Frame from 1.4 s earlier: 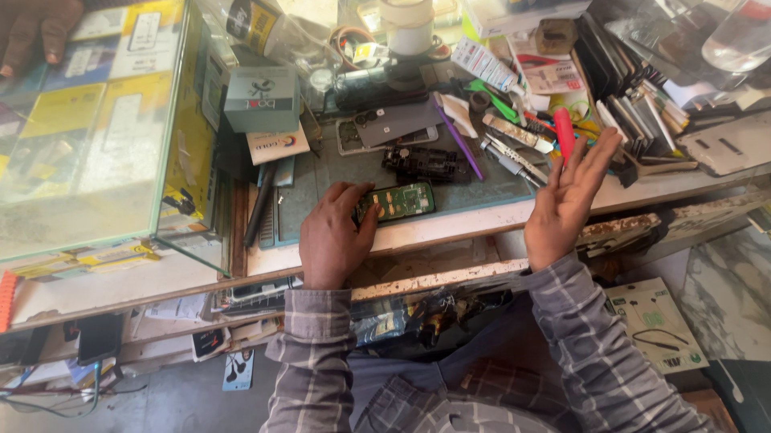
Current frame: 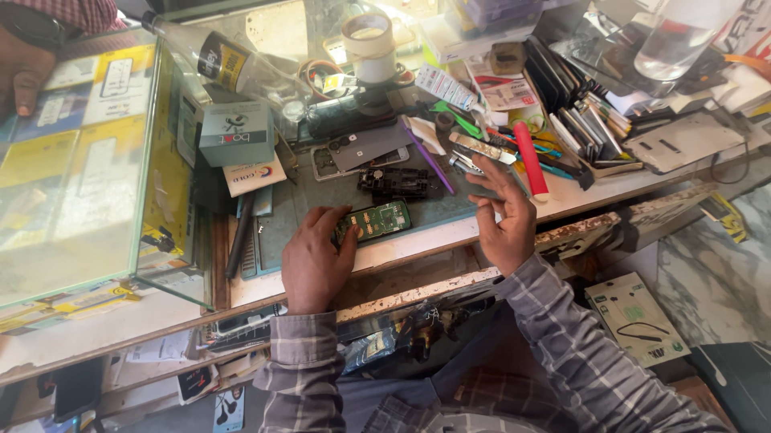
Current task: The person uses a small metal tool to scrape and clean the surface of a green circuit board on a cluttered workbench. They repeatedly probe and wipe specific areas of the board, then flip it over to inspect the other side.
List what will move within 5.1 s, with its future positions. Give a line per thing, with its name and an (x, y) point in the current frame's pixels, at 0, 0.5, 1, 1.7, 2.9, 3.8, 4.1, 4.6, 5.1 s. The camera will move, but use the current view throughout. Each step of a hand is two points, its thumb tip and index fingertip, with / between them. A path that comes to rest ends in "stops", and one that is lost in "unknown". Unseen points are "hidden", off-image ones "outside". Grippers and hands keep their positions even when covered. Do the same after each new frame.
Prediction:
black plastic phone housing: (396, 183) (396, 183) (396, 183) (396, 183) (399, 176) (415, 169) (429, 165) (421, 185) (396, 212)
left hand: (355, 228)/(347, 208) (355, 228)/(348, 208) (355, 227)/(347, 206) (358, 226)/(350, 205) (355, 224)/(348, 201) (334, 232)/(339, 192) (334, 230)/(340, 192) (330, 231)/(339, 192) (329, 236)/(341, 195)
right hand: (482, 203)/(482, 162) (467, 336)/(418, 307) (456, 293)/(411, 219) (597, 79)/(555, 84) (416, 192)/(404, 156) (437, 191)/(431, 161) (461, 175)/(451, 168) (449, 191)/(440, 181) (430, 205)/(421, 202)

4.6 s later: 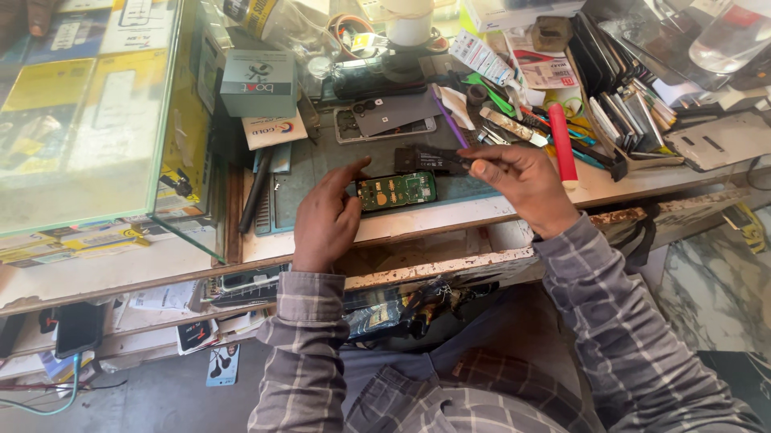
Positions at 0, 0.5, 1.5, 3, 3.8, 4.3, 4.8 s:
black plastic phone housing: (452, 158) (422, 184) (413, 199) (436, 171) (461, 153) (464, 150) (453, 163)
left hand: (352, 198)/(365, 157) (351, 203)/(367, 160) (385, 208)/(380, 194) (386, 227)/(369, 153) (384, 219)/(366, 183) (381, 204)/(370, 177) (376, 192)/(377, 176)
right hand: (479, 167)/(469, 157) (457, 180)/(447, 177) (441, 201)/(453, 138) (430, 197)/(433, 142) (451, 177)/(467, 126) (452, 175)/(466, 127) (445, 188)/(453, 143)

